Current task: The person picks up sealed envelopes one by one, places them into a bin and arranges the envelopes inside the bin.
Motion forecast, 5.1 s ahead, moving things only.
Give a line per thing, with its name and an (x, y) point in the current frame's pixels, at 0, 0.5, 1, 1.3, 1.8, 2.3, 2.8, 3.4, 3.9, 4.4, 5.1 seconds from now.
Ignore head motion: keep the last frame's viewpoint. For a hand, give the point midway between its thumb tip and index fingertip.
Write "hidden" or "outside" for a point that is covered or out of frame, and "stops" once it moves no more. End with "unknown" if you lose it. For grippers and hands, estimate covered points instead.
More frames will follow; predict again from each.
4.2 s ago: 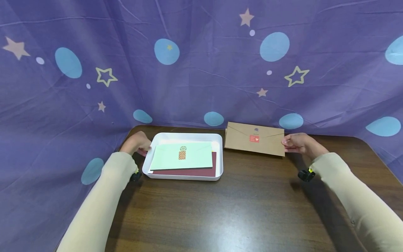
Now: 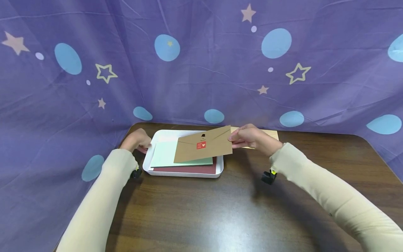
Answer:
brown envelope with red sticker: (203, 145) (200, 146) (199, 146) (198, 146) (197, 145) (194, 146) (193, 145) (191, 145) (187, 147) (185, 148) (183, 148)
right hand: (224, 139) (221, 139) (220, 140) (218, 139) (216, 140) (213, 139) (213, 138) (211, 137) (208, 140) (206, 141) (204, 141)

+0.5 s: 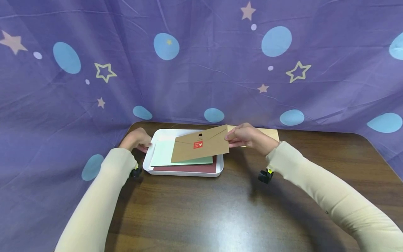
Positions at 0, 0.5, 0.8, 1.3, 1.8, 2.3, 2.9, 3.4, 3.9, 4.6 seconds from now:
brown envelope with red sticker: (200, 145) (199, 145) (198, 145) (197, 145) (194, 145) (193, 144) (191, 144) (187, 146) (185, 147) (183, 147)
right hand: (221, 138) (219, 139) (218, 138) (216, 139) (213, 138) (213, 137) (210, 136) (208, 139) (206, 140) (204, 140)

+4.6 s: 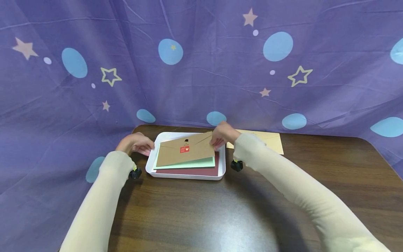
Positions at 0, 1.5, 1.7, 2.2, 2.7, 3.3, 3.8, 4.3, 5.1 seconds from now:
right hand: (207, 143) (208, 147) (208, 148) (208, 149) (207, 151) (208, 151) (207, 147) (218, 131) (255, 120)

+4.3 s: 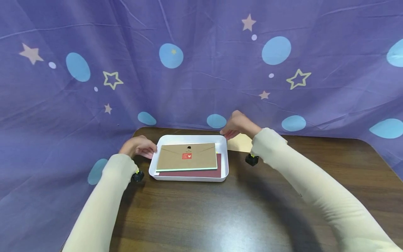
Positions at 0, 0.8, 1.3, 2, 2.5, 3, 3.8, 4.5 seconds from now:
pale yellow envelope: (247, 143) (247, 143) (247, 143) (247, 143) (247, 143) (247, 143) (255, 143) (255, 144)
right hand: (218, 134) (255, 122) (262, 128) (269, 136) (268, 139) stops

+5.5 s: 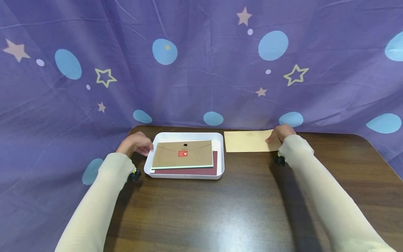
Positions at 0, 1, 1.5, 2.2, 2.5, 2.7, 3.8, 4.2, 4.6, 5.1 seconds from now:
pale yellow envelope: (251, 141) (257, 141) (257, 141) (257, 135) (253, 134) (250, 134) (226, 140) (215, 143) (207, 145) (199, 146)
right hand: (269, 137) (277, 141) (278, 141) (279, 137) (276, 136) (273, 135) (249, 135) (236, 138) (227, 140) (218, 141)

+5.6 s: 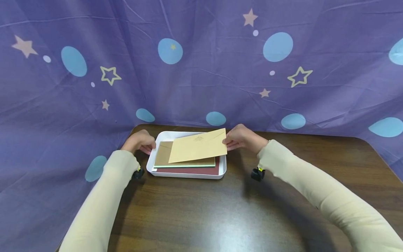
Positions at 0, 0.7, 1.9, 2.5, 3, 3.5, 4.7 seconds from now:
pale yellow envelope: (198, 146) (194, 147) (189, 150) (185, 152) stops
right hand: (218, 142) (215, 142) (211, 145) (208, 149) stops

